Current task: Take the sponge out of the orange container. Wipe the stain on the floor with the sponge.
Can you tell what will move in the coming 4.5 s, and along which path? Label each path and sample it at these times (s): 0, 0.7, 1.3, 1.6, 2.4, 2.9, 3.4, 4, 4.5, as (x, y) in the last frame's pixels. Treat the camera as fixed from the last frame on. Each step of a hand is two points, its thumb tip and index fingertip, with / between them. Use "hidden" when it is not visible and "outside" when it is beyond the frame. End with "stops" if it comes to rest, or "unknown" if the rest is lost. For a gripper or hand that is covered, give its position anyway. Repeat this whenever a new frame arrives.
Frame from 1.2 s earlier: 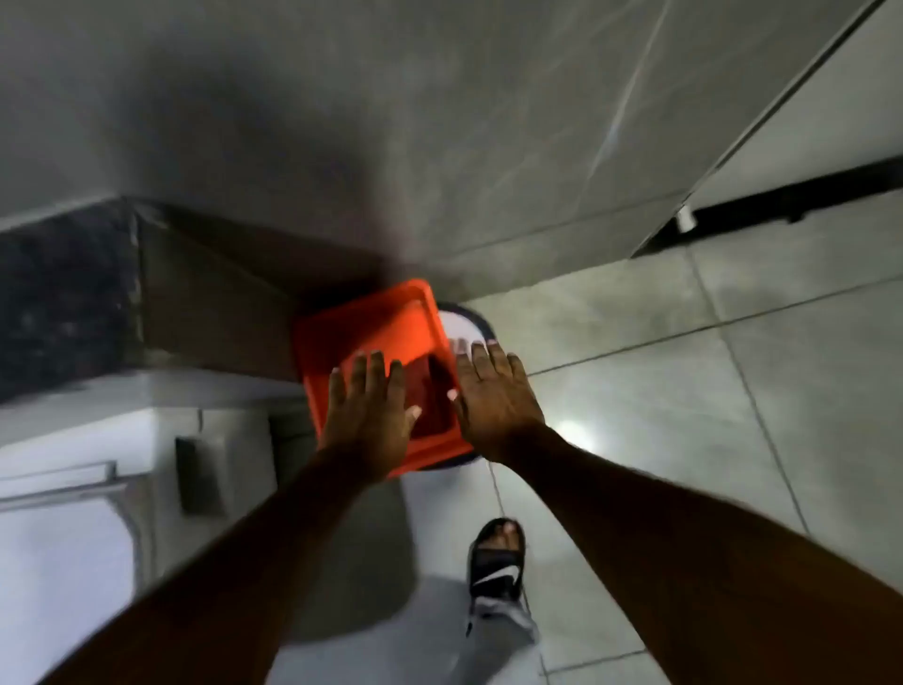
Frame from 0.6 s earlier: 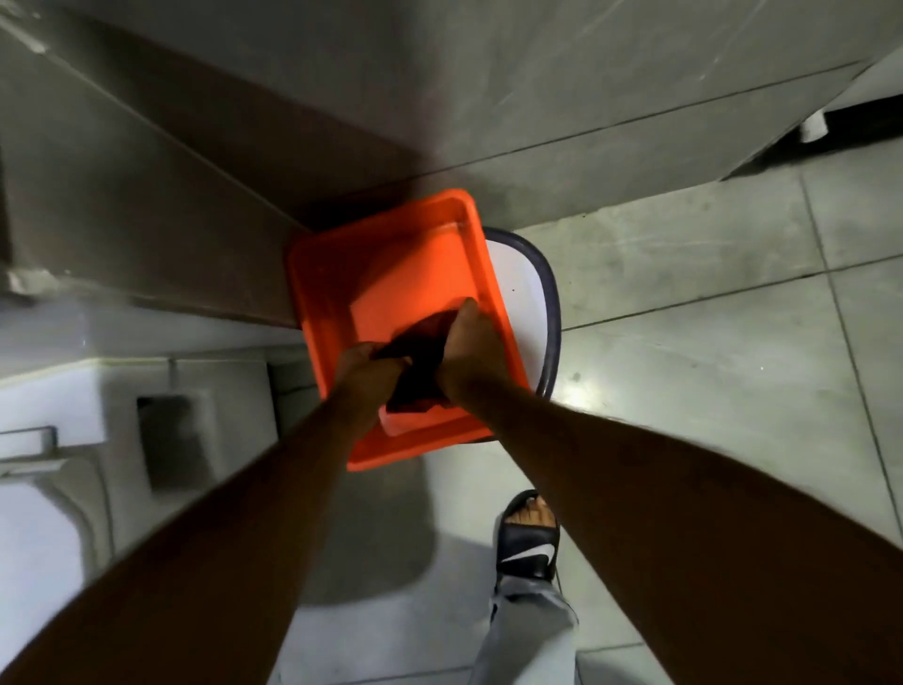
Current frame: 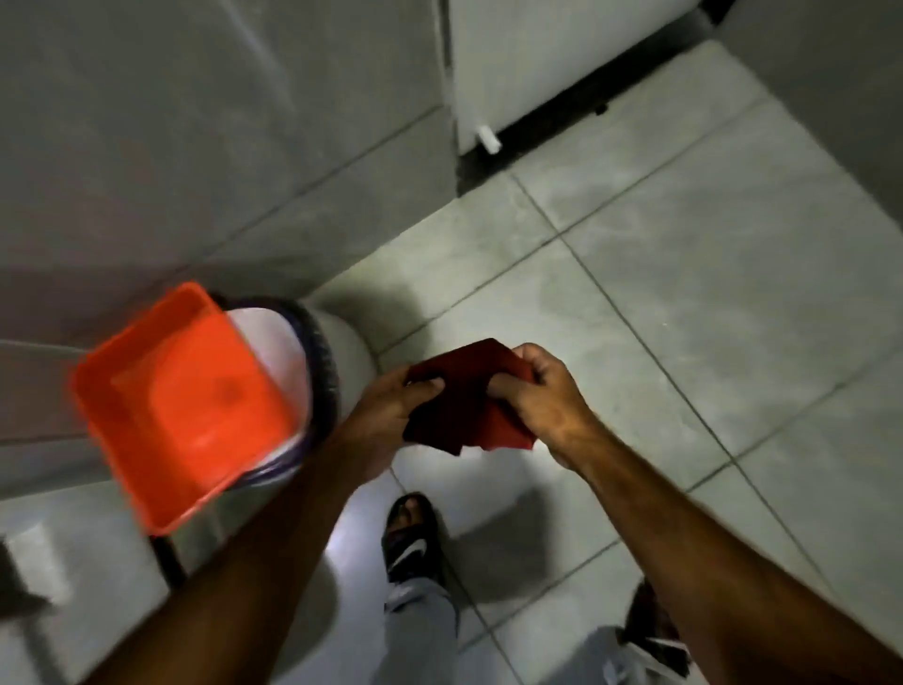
dark red sponge pad: (470, 398) (607, 467) (604, 464) (604, 475) (567, 429) (552, 428) (581, 484) (571, 444) (607, 513)
left hand: (443, 389)/(444, 377) (568, 472)/(553, 445) (523, 484)/(528, 424) (516, 482)/(525, 425) (517, 483)/(507, 410) stops
right hand: (488, 386)/(502, 379) (634, 484)/(647, 461) (584, 489)/(586, 443) (585, 503)/(588, 460) (549, 460)/(540, 432) (544, 460)/(527, 428) (576, 527)/(556, 493) (554, 469)/(542, 444) (598, 524)/(583, 499)

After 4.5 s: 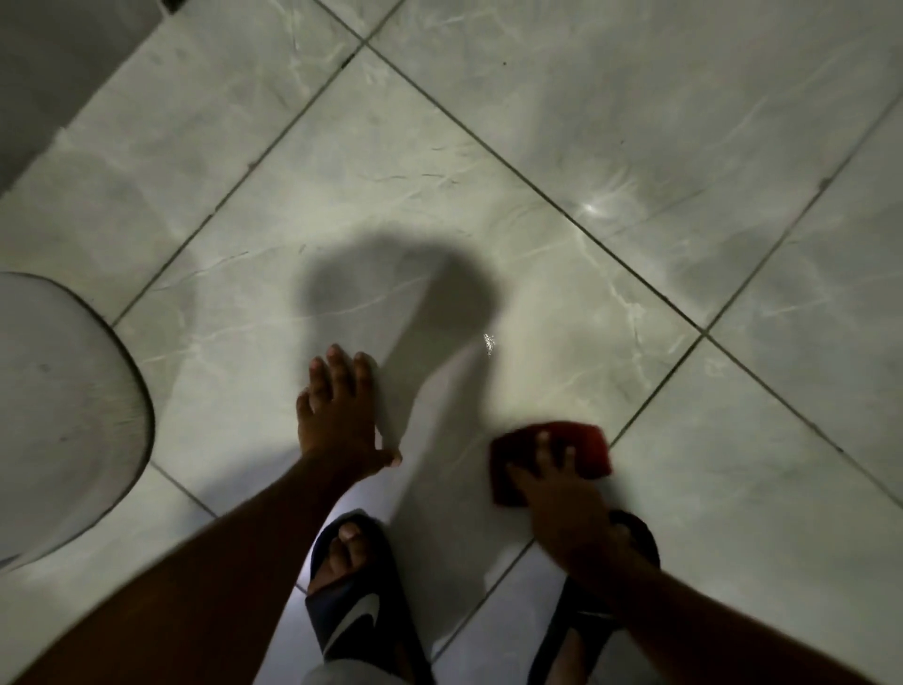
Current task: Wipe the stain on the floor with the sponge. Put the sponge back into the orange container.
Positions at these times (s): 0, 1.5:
dark red sponge pad: (546, 460) outside
left hand: (403, 456)/(356, 351) outside
right hand: (535, 483)/(508, 450) outside

